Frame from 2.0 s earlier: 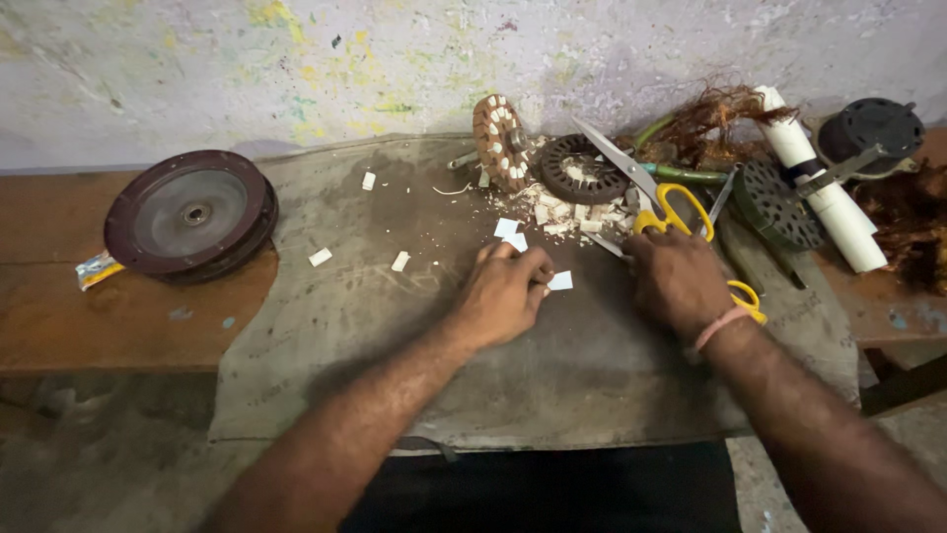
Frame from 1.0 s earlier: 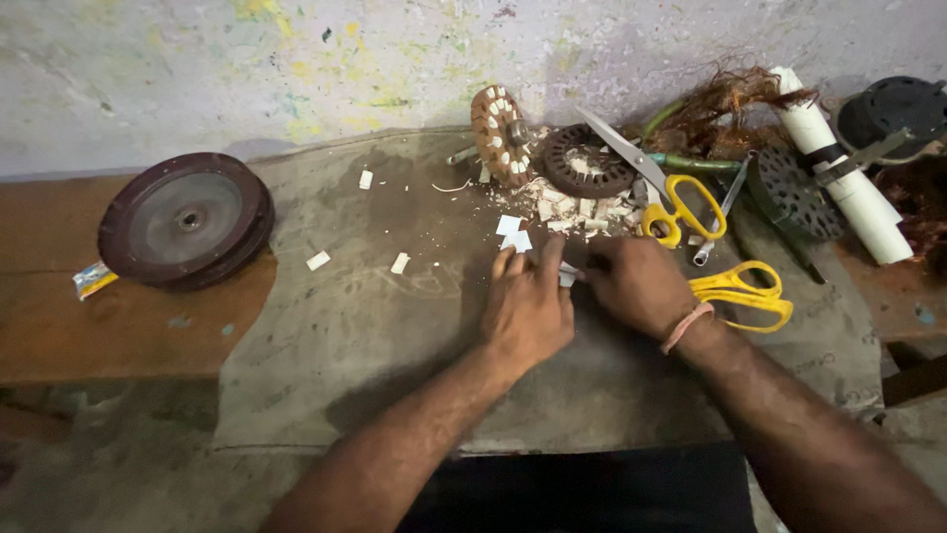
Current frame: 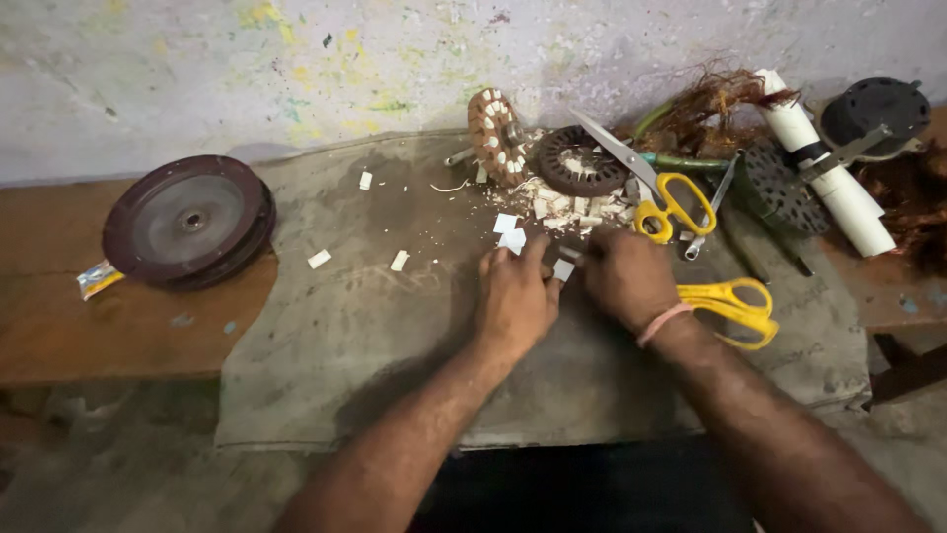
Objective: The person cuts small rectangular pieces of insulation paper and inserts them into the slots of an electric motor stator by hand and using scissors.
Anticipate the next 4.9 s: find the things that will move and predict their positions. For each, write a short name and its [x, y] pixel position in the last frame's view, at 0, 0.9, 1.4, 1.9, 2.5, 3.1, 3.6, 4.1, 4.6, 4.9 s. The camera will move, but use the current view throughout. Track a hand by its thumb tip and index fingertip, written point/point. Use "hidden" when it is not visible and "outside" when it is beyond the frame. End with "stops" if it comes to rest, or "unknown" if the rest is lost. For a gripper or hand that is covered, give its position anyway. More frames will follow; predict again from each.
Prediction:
smaller yellow-handled scissors: [703, 298] [682, 288] [688, 289] [695, 296] [697, 303] [712, 308] [705, 302] stops
left hand: [556, 282]/[547, 236] [530, 283]/[550, 229] [526, 280]/[543, 243] [534, 283]/[548, 250] [549, 271]/[536, 257] [557, 273]/[555, 269] [552, 271]/[550, 267] [550, 273]/[546, 267] stops
right hand: [581, 260]/[593, 252] [589, 282]/[558, 262] [595, 299]/[562, 275] [600, 310]/[567, 281] [596, 302]/[585, 287] [609, 272]/[608, 256] [585, 273]/[584, 254] [572, 277]/[567, 265] stops

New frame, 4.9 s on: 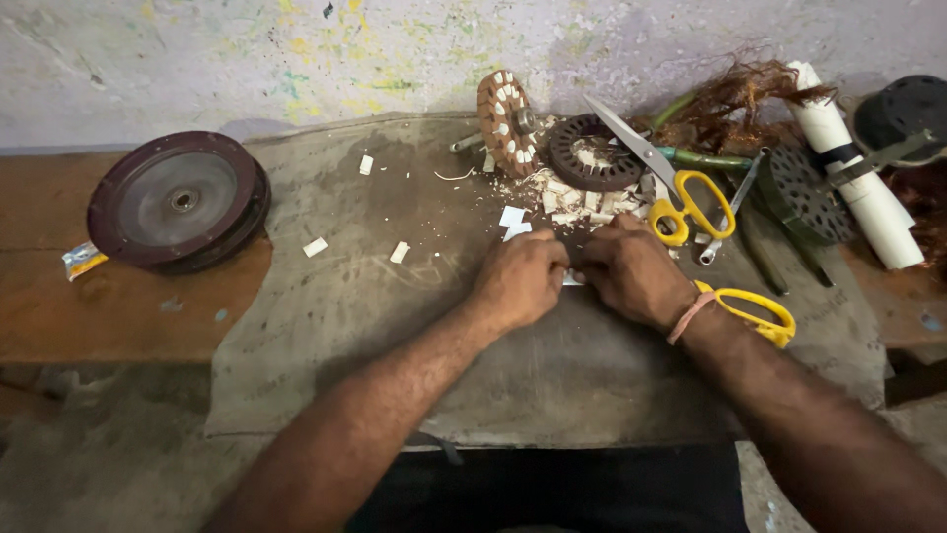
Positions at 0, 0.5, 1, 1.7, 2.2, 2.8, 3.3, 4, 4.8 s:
small white insulation paper piece: [571, 278] [570, 278] [574, 282] [579, 277] [582, 272] stops
smaller yellow-handled scissors: [727, 303] [724, 301] [730, 305] [760, 311] [765, 321] [753, 302] [745, 313] [733, 295] [723, 285]
left hand: [559, 269]/[561, 268] [558, 270]/[559, 268] [558, 274]/[562, 275] [571, 286]/[566, 277] [583, 290]/[573, 285] [582, 302]/[574, 281] [582, 298]/[574, 280] [564, 275]/[555, 254] [561, 298]/[570, 239]
right hand: [584, 277]/[587, 267] [588, 277]/[582, 268] [605, 290]/[584, 279] [646, 274]/[627, 254] [618, 276]/[628, 267] [601, 273]/[607, 260] [607, 262]/[592, 243] [629, 301]/[600, 266] [620, 304]/[596, 276]

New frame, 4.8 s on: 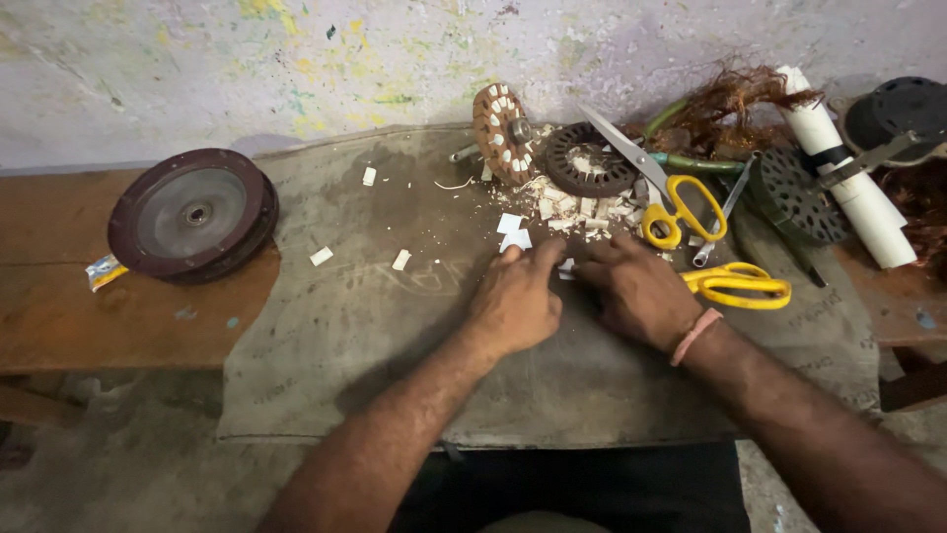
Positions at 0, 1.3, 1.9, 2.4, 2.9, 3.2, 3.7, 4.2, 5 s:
small white insulation paper piece: [567, 268] [571, 257] [562, 81] [553, 76] [545, 74] [545, 76] [539, 76] [537, 76] [540, 87]
large yellow-handled scissors: [654, 173] [668, 160] [607, 175] [580, 165] [579, 166] [575, 166] [575, 164] [575, 164] [610, 153]
left hand: [549, 297]/[556, 240] [573, 254]/[562, 240] [563, 81]/[561, 67] [551, 75]/[548, 69] [548, 75]/[544, 69] [545, 74]/[543, 68] [545, 75]/[543, 69] [543, 76]/[541, 71] [539, 79]/[527, 88]
right hand: [606, 301]/[582, 275] [675, 194]/[690, 159] [595, 237]/[607, 166] [587, 247]/[586, 172] [578, 246]/[584, 172] [577, 248]/[583, 176] [581, 247]/[581, 179] [581, 247]/[582, 182] [601, 217]/[614, 175]

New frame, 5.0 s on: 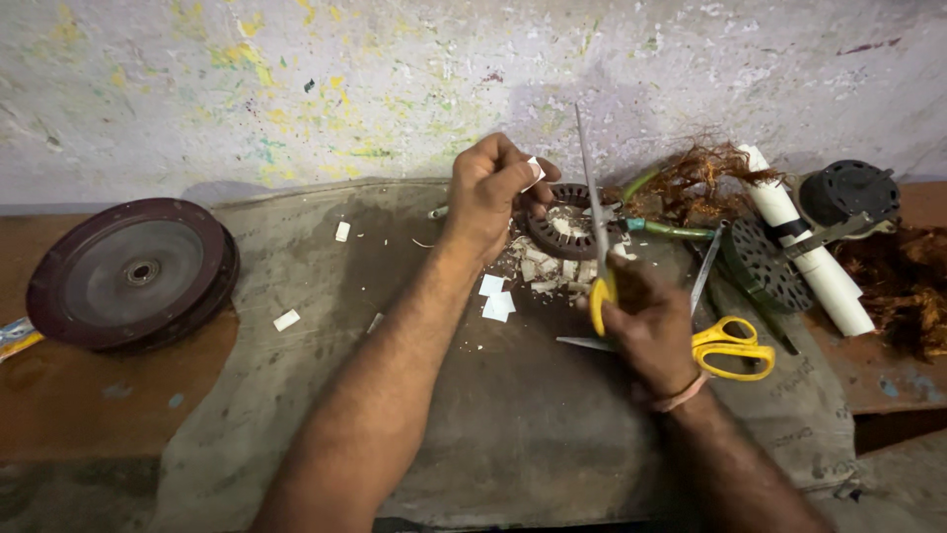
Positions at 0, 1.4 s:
small white insulation paper piece: [533, 172] [498, 160]
large yellow-handled scissors: [601, 237] [629, 240]
left hand: [533, 165]/[519, 171] [488, 163]/[488, 153]
right hand: [592, 301]/[603, 257] [504, 163]/[508, 152]

